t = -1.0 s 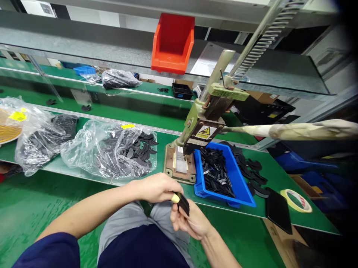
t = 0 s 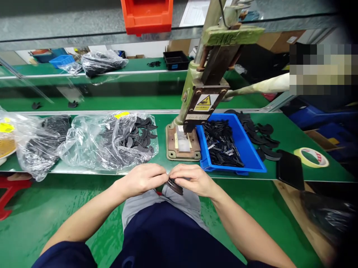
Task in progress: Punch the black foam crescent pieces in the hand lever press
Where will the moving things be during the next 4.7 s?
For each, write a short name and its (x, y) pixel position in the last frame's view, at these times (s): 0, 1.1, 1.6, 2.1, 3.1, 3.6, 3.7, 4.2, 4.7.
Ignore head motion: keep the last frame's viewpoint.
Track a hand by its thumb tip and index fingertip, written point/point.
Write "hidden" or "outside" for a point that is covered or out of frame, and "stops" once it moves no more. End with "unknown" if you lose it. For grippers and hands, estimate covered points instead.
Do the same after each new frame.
black foam crescent assembly: (175, 186) (173, 197) (175, 197) (173, 182) (105, 103) (97, 103) stops
left hand: (163, 180)/(168, 180) (166, 189)/(168, 189) (165, 194)/(173, 191) (168, 189)/(167, 181) (108, 103)/(105, 103) unknown
right hand: (175, 181)/(169, 180) (171, 192)/(168, 192) (176, 193)/(168, 192) (174, 180)/(170, 184) unknown

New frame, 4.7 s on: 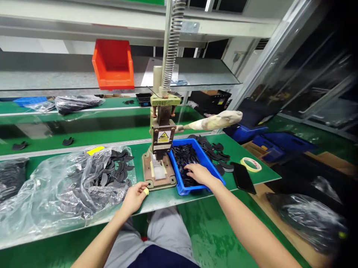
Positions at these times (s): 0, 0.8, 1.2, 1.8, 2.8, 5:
small black plastic strip: hidden (174, 185) (162, 208) (161, 212) (160, 206) (157, 167)
left hand: (148, 191)/(149, 185) (156, 197)/(156, 187) (154, 212)/(158, 210) (154, 218)/(156, 216) (156, 218)/(157, 216) (151, 172)/(157, 168)
right hand: (184, 173)/(184, 170) (175, 187)/(174, 184) (162, 211)/(161, 204) (163, 217)/(162, 210) (160, 207)/(161, 210) unknown

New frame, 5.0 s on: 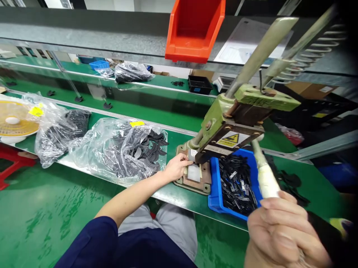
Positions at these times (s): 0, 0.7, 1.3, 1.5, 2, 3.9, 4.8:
tape-wrapped press lever: hidden (273, 184) (278, 186) (277, 185) (281, 186) hidden (268, 184)
black foam crescent piece: hidden hidden (165, 161) (165, 162) (176, 152) (184, 162) (185, 160)
left hand: (184, 165)/(193, 163) (161, 154)/(165, 151) (165, 161)/(164, 160) (162, 162)/(165, 160) (180, 158)/(177, 150) (191, 161)/(189, 158) (155, 147)/(155, 144)

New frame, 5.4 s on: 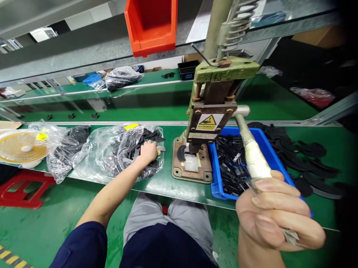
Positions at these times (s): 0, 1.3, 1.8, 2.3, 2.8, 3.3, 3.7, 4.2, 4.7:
tape-wrapped press lever: (257, 164) hidden hidden (267, 167) outside outside stops
black foam crescent piece: (181, 153) (181, 156) (182, 156) (184, 156) (181, 158) (165, 176) (168, 181) (170, 181) (175, 193)
black foam crescent piece: (160, 148) (185, 148) (186, 150) (186, 152) (183, 153) (163, 166) (168, 176) (171, 175) (177, 189)
left hand: (156, 151)/(155, 148) (185, 153)/(183, 150) unknown

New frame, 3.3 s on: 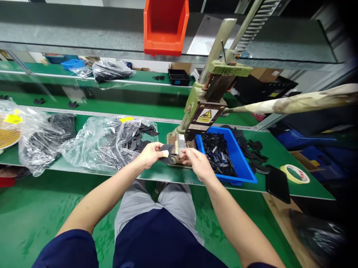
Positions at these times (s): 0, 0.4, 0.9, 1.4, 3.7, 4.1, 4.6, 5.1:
black foam crescent piece: (168, 159) (170, 164) (173, 163) (178, 171) (100, 108) stops
black foam crescent piece: (167, 151) (170, 160) (173, 159) (178, 169) hidden hidden hidden hidden
small black plastic strip: hidden hidden hidden hidden hidden hidden (207, 170) (186, 183)
left hand: (172, 154)/(166, 150) (172, 162)/(168, 161) (176, 158)/(171, 158) (168, 172)/(172, 171) (155, 145)/(153, 145) (166, 161)/(164, 160) (172, 164)/(171, 162) (181, 181)/(184, 177)
right hand: (186, 151)/(182, 152) (175, 160)/(172, 160) (178, 157)/(175, 157) (180, 164)/(177, 163) unknown

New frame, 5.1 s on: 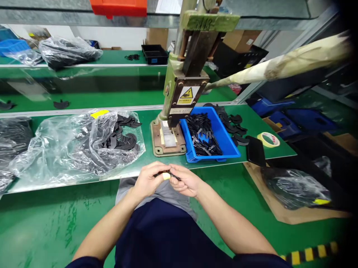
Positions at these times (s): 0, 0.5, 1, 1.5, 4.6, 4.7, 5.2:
tape-wrapped press lever: (280, 65) (280, 65) (280, 65) (280, 65) (218, 121) (219, 119) (225, 117)
small black plastic strip: (174, 176) (174, 172) (173, 174) (172, 171) (168, 133) stops
left hand: (169, 175)/(172, 170) (167, 175)/(170, 176) (164, 177)/(169, 177) (164, 178)/(169, 176) (127, 146)/(126, 143) (130, 148)/(130, 144) (132, 144)/(132, 144)
right hand: (169, 169)/(169, 173) (176, 163)/(172, 171) (172, 179)/(172, 176) (171, 176)/(171, 174) (229, 144)/(224, 146) (230, 158)/(224, 153) (227, 151)/(225, 153)

